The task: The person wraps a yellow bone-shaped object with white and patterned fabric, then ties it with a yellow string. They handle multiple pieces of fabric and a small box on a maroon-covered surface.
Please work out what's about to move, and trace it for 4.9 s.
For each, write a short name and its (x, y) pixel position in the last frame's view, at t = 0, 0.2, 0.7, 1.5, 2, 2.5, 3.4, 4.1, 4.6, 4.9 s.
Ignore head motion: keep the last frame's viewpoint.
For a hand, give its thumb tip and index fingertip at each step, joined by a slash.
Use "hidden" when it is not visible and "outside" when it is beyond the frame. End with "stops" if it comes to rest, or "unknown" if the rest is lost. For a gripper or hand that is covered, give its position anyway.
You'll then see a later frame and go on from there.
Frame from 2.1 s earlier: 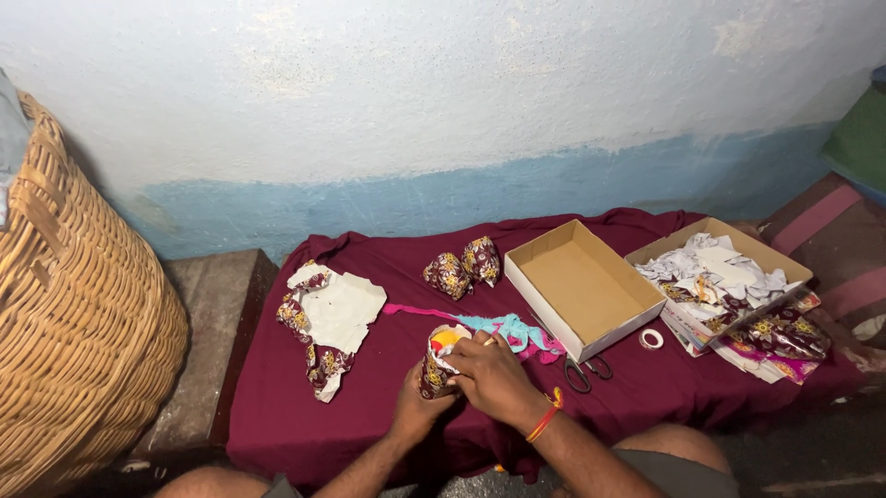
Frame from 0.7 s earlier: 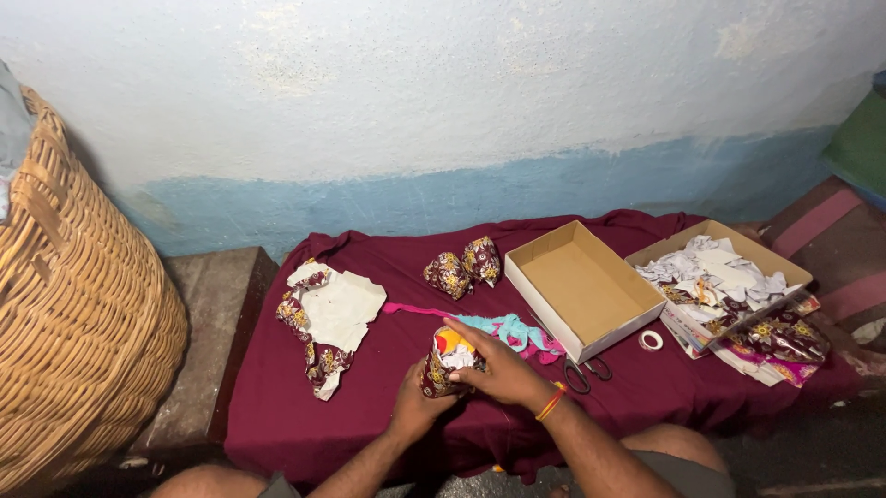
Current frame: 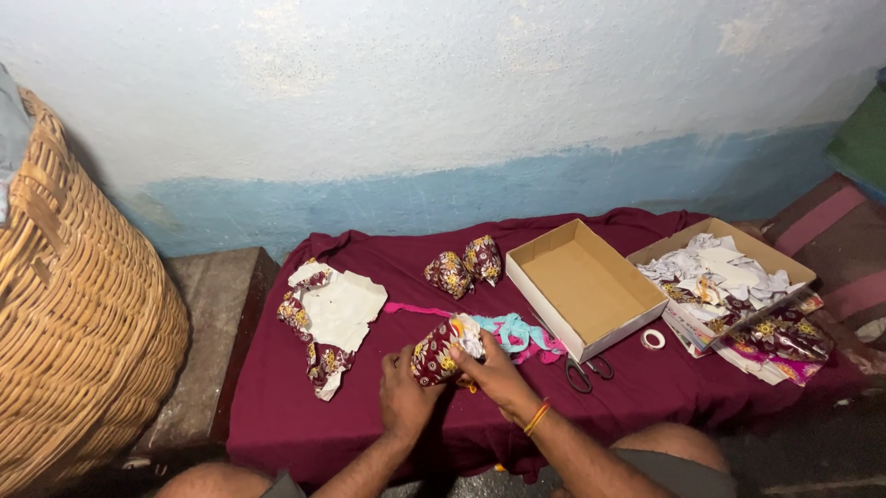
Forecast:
long bundle in maroon floral wrapping: (444, 351) (448, 355) (441, 354) (440, 336) (439, 334) (401, 340) (407, 348) (440, 367) stops
yellow string: (472, 389) (472, 389) (472, 389) (472, 389) (472, 389) (472, 389) (471, 349) (472, 348) (467, 355) (467, 358)
left hand: (444, 383)/(409, 345) (439, 389)/(412, 344) (443, 378)/(409, 335) (382, 328)/(398, 318) (399, 329)/(411, 334) (368, 335)/(366, 339) (385, 349)/(372, 345) (452, 424)/(435, 372) (453, 428)/(439, 372) (455, 448)/(436, 369)
right hand: (452, 350)/(462, 327) (446, 355)/(480, 317) (441, 350)/(456, 328) (459, 329)/(475, 304) (482, 311)/(486, 294) (485, 364)/(487, 362) (482, 346)/(482, 351) (488, 337)/(487, 341) (484, 342)/(481, 349) (481, 347)/(481, 352)

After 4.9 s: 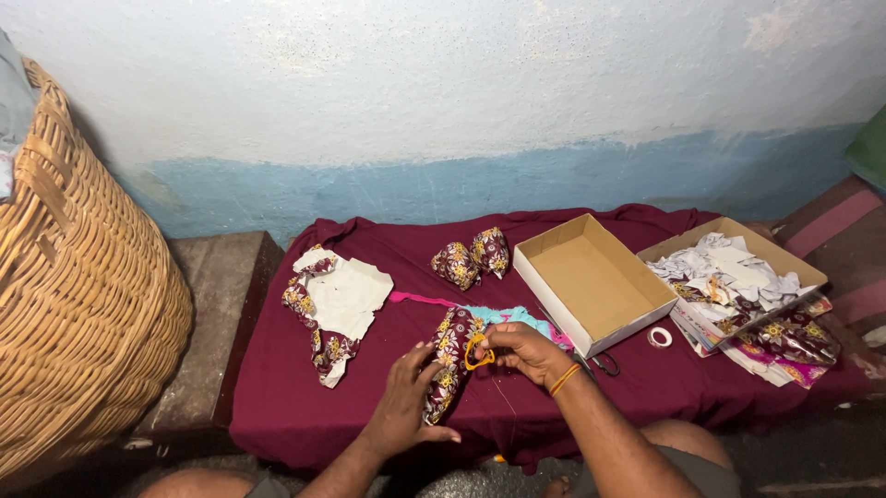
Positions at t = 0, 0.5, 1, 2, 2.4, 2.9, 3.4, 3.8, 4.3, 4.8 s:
yellow string: (478, 351) (470, 387) (464, 375) (460, 362) (464, 364) (462, 350) (453, 343) (449, 344) stops
left hand: (458, 441)/(441, 361) (449, 382)/(448, 350) (450, 370)/(453, 372) (446, 365)/(449, 369) (443, 369)/(448, 365) (440, 366)/(444, 365) (423, 354)/(423, 348) (442, 360)/(438, 355) (435, 359)/(439, 358) (438, 358)/(437, 351)
right hand: (487, 341)/(486, 345) (477, 379)/(476, 381) (476, 361)/(469, 365) (480, 338)/(477, 350) (479, 337)/(479, 352) (483, 333)/(451, 335) (507, 320)/(445, 316) (502, 327)/(441, 328) (493, 314)/(443, 322) (495, 317)/(443, 323)

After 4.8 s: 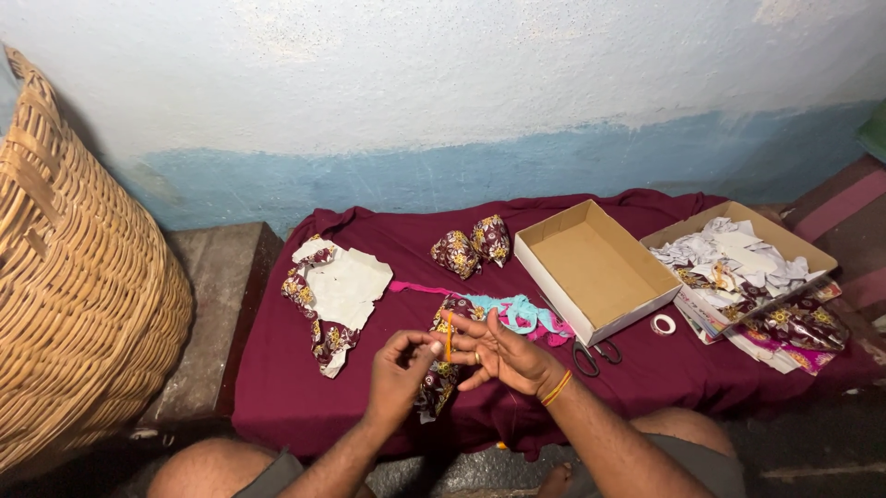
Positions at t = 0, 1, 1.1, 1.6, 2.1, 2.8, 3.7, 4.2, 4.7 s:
yellow string: (448, 340) (446, 332) (444, 331) (422, 327) (438, 350) (451, 350) (452, 354) stops
left hand: (438, 348)/(438, 342) (445, 351)/(438, 339) (448, 346)/(444, 341) (408, 324)/(412, 335) (414, 336)/(409, 350) (446, 362)/(442, 359) (437, 349)/(439, 326) (444, 355)/(443, 353) (442, 355)/(446, 345)
right hand: (495, 307)/(443, 313) (489, 318)/(445, 317) (488, 318)/(442, 320) (494, 304)/(473, 313) (467, 340)/(454, 335) (463, 350)/(445, 358) (451, 369)/(442, 368) (449, 372)/(443, 372) (451, 371)/(446, 376)

